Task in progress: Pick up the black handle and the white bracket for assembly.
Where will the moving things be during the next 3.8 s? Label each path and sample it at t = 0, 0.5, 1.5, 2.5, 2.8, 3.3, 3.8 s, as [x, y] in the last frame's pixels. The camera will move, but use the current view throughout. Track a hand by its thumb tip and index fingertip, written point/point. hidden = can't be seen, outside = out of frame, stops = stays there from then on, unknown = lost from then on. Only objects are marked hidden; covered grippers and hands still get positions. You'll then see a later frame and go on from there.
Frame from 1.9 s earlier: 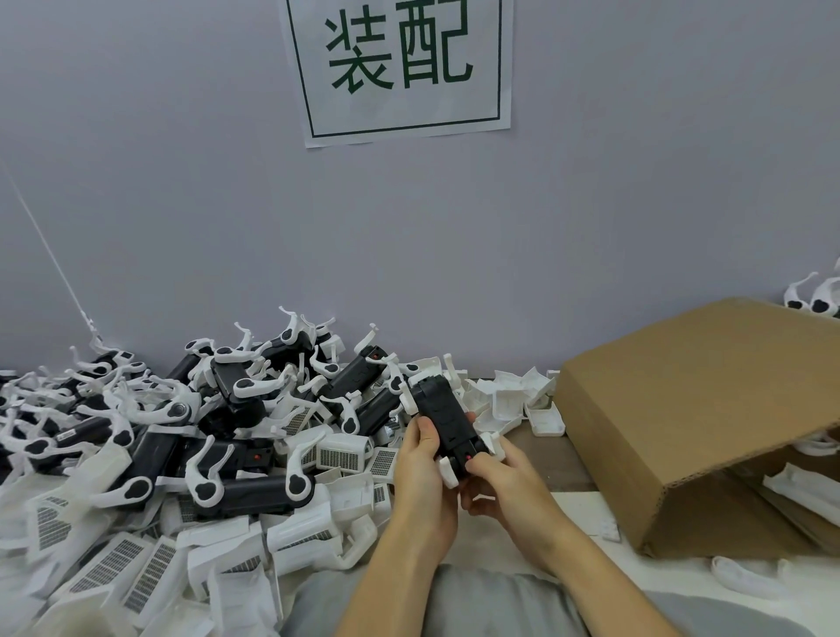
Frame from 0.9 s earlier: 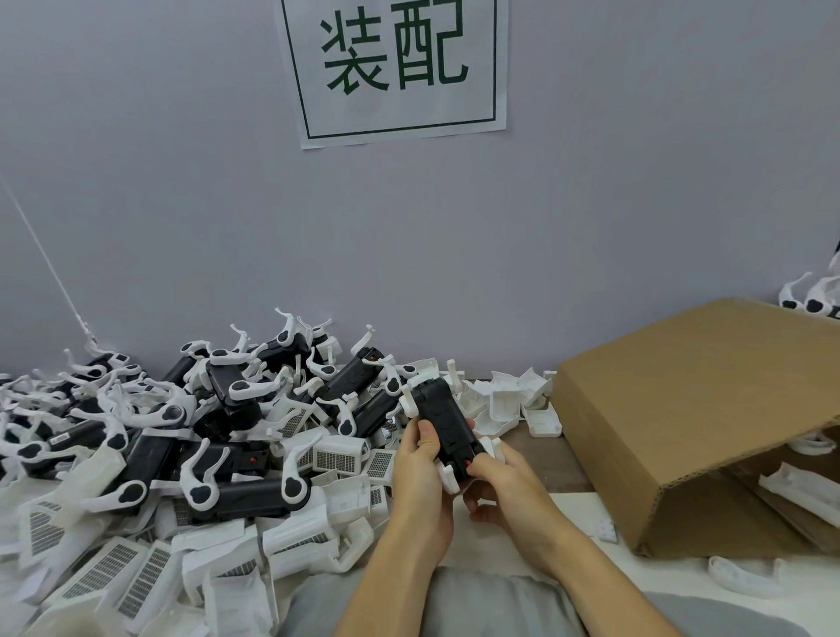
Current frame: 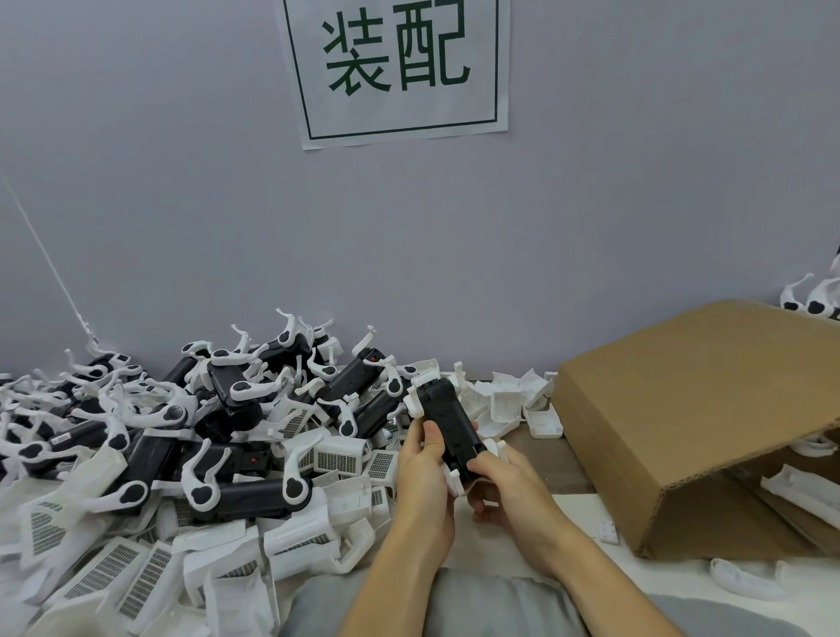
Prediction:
black toy body with white legs: [450, 423] [449, 422] [445, 425] [451, 442] [455, 446] [462, 446] [472, 445]
white cover with grid pattern: [543, 423] [543, 423] [543, 423] [543, 423] [543, 423] [520, 404] [496, 385]
left hand: [434, 422]/[453, 414] [434, 420]/[453, 412] [435, 417]/[441, 413] [441, 416]/[473, 431] [442, 423]/[459, 432] [446, 421]/[467, 430] [457, 420]/[471, 425]
right hand: [459, 457]/[453, 459] [467, 461]/[459, 463] [462, 445]/[459, 430] [469, 439]/[458, 431] [515, 440]/[495, 423] [526, 441]/[522, 449] [517, 398]/[506, 374]

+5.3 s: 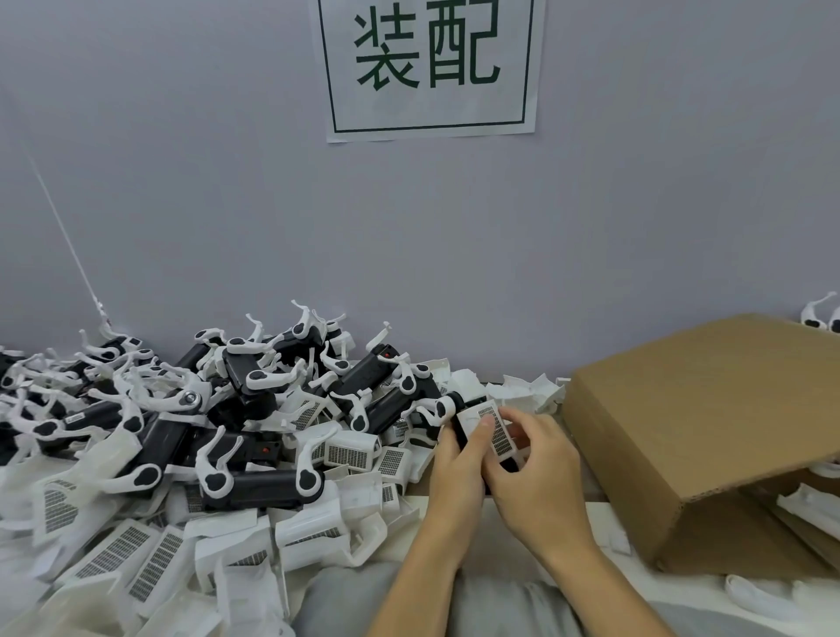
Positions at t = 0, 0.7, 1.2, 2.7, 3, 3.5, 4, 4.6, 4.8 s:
white cover with grid pattern: [487, 431] [479, 441] [476, 438] [492, 445] [491, 444] [496, 443] [487, 448] stops
left hand: [491, 420]/[491, 408] [478, 420]/[475, 409] [472, 413]/[479, 407] [486, 415]/[496, 418] [452, 409]/[507, 436] [439, 405]/[505, 419] [452, 412]/[502, 429] [488, 424]/[485, 410] [486, 428]/[491, 420]
right hand: [478, 438]/[487, 410] [469, 451]/[472, 423] [492, 437]/[482, 424] [470, 445]/[475, 445] [468, 446]/[481, 445] [476, 443]/[483, 452] [465, 444]/[481, 458] [470, 452]/[472, 455] [487, 436]/[471, 432]

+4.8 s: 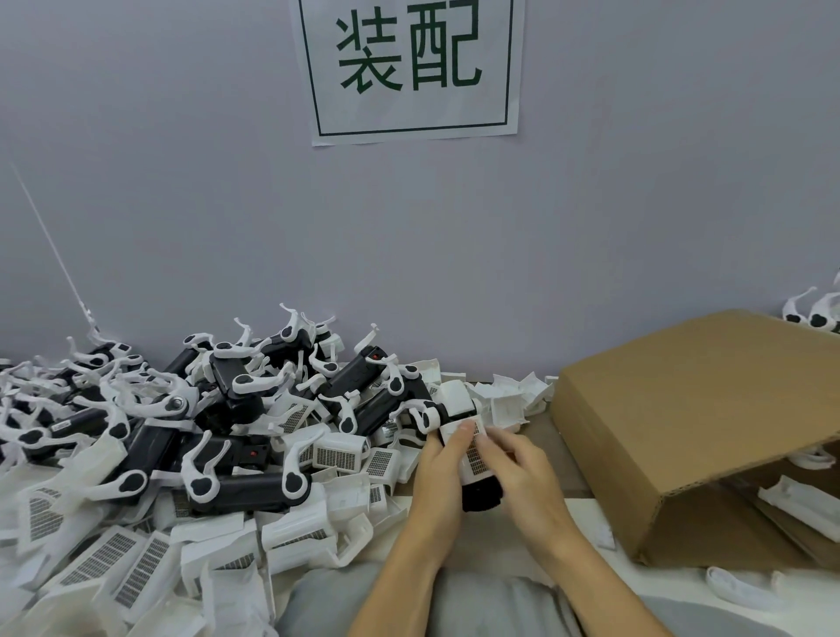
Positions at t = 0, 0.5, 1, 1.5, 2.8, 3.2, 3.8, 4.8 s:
black toy body with white legs: [469, 444] [487, 457] [487, 451] [487, 449] [477, 429] [501, 422] [487, 442] [490, 419]
white cover with grid pattern: [470, 449] [489, 458] [488, 453] [485, 453] [472, 415] [508, 406] [501, 428] [491, 417]
left hand: [472, 427]/[478, 419] [491, 430]/[500, 435] [477, 421]/[497, 426] [475, 424]/[499, 433] [448, 408]/[484, 410] [425, 409]/[425, 416] [445, 401]/[440, 401] [479, 415]/[500, 426]
right hand: [473, 435]/[457, 432] [483, 427]/[460, 443] [489, 423]/[468, 435] [486, 424]/[469, 438] [458, 449]/[480, 410] [527, 412]/[509, 435] [505, 438]/[470, 453] [471, 443]/[502, 418]

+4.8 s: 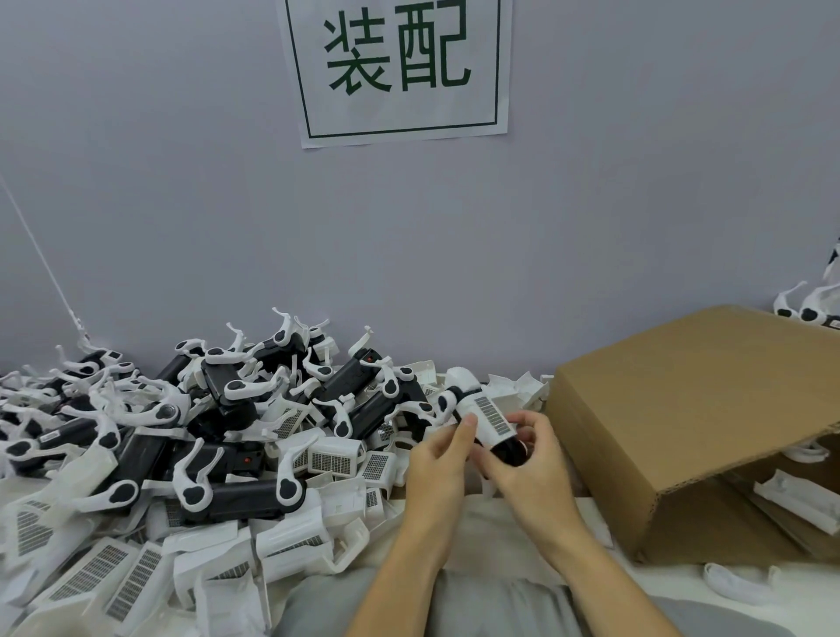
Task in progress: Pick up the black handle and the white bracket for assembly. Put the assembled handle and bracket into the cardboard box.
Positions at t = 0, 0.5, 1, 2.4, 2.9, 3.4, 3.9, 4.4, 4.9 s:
black toy body with white legs: [486, 420] [428, 434] [447, 414] [543, 367] [815, 306] stops
white cover with grid pattern: [487, 418] [419, 429] [443, 407] hidden [819, 319] stops
black toy body with white legs: [370, 414] [370, 414] [370, 414] [370, 414] [370, 414] [368, 412] [422, 392] [492, 356] [480, 412]
left hand: [475, 416]/[495, 427] [400, 409]/[449, 414] [435, 407]/[455, 414] [474, 493]/[495, 499] [490, 493]/[509, 502] [492, 485]/[492, 480] [493, 488]/[502, 500] [510, 447]/[484, 417] [470, 411]/[487, 429]
right hand: [467, 444]/[498, 419] [428, 472]/[427, 444] [443, 452]/[457, 406] [563, 385]/[543, 389] [692, 308]/[670, 306] [368, 378]/[402, 390] [416, 334]/[429, 345] [509, 318]/[530, 345] [518, 426]/[496, 460]

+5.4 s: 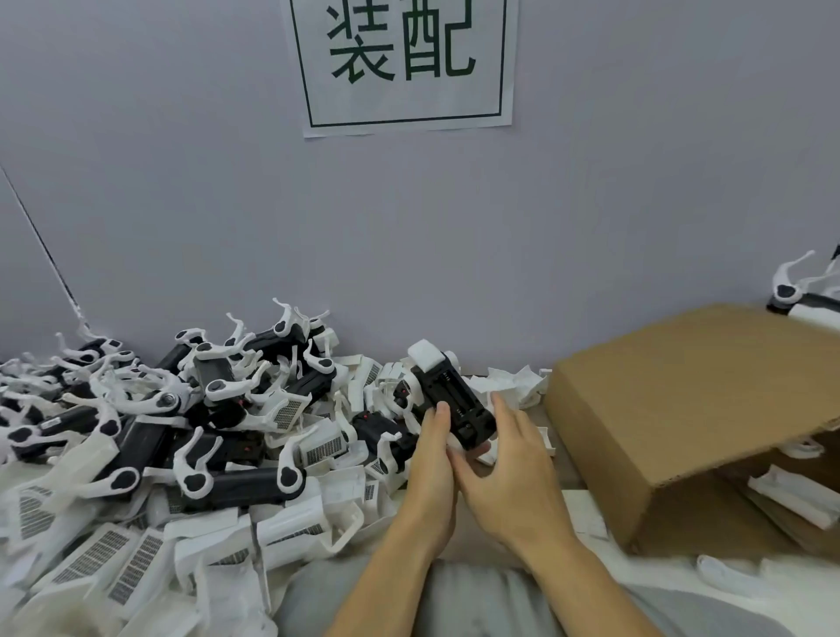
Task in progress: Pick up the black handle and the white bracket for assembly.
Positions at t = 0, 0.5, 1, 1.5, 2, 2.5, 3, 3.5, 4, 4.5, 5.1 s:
black toy body with white legs: [453, 398] [479, 405] [474, 419] [469, 418] [507, 430] [503, 425] [444, 415] [467, 412] [456, 414] stops
left hand: [447, 405]/[476, 406] [460, 402]/[480, 424] [473, 413]/[479, 403] [470, 423]/[474, 403] [491, 460]/[521, 436] [483, 454]/[499, 430] [432, 380]/[463, 401] [451, 395]/[470, 399] [441, 402]/[459, 397] [439, 404]/[454, 399] [440, 404]/[453, 401]
right hand: [447, 440]/[487, 385] [467, 429]/[483, 428] [451, 457]/[467, 441] [458, 448]/[459, 428] [480, 412]/[515, 403] [476, 411]/[504, 401] [535, 414]/[518, 396] [518, 401]/[476, 411] [464, 444]/[461, 413] [470, 457]/[457, 417] [471, 456]/[457, 421]

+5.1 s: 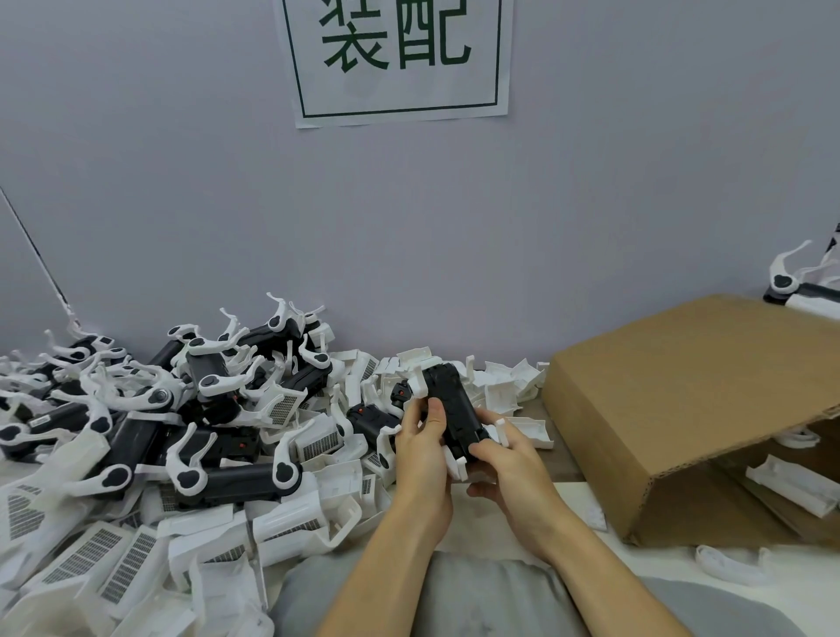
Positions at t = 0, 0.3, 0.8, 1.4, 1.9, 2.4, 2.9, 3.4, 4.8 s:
black toy body with white legs: [455, 410] [456, 409] [456, 410] [459, 410] [451, 410] [452, 421] [449, 406] [463, 416] [486, 410]
white cover with grid pattern: [532, 431] [532, 431] [532, 431] [532, 431] [532, 431] [530, 424] [551, 415] [538, 400] [496, 415]
left hand: [437, 397]/[451, 394] [438, 398]/[450, 394] [442, 399]/[453, 395] [444, 401]/[453, 396] [431, 395]/[448, 394] [434, 397]/[449, 399] [460, 403]/[462, 413] [462, 413]/[472, 422] [467, 410]/[484, 404]
right hand: [469, 450]/[455, 415] [471, 452]/[455, 412] [468, 444]/[459, 411] [476, 445]/[460, 412] [493, 433]/[455, 418] [524, 474]/[504, 454] [559, 413]/[560, 372] [557, 389]/[560, 363] [476, 415]/[504, 377]

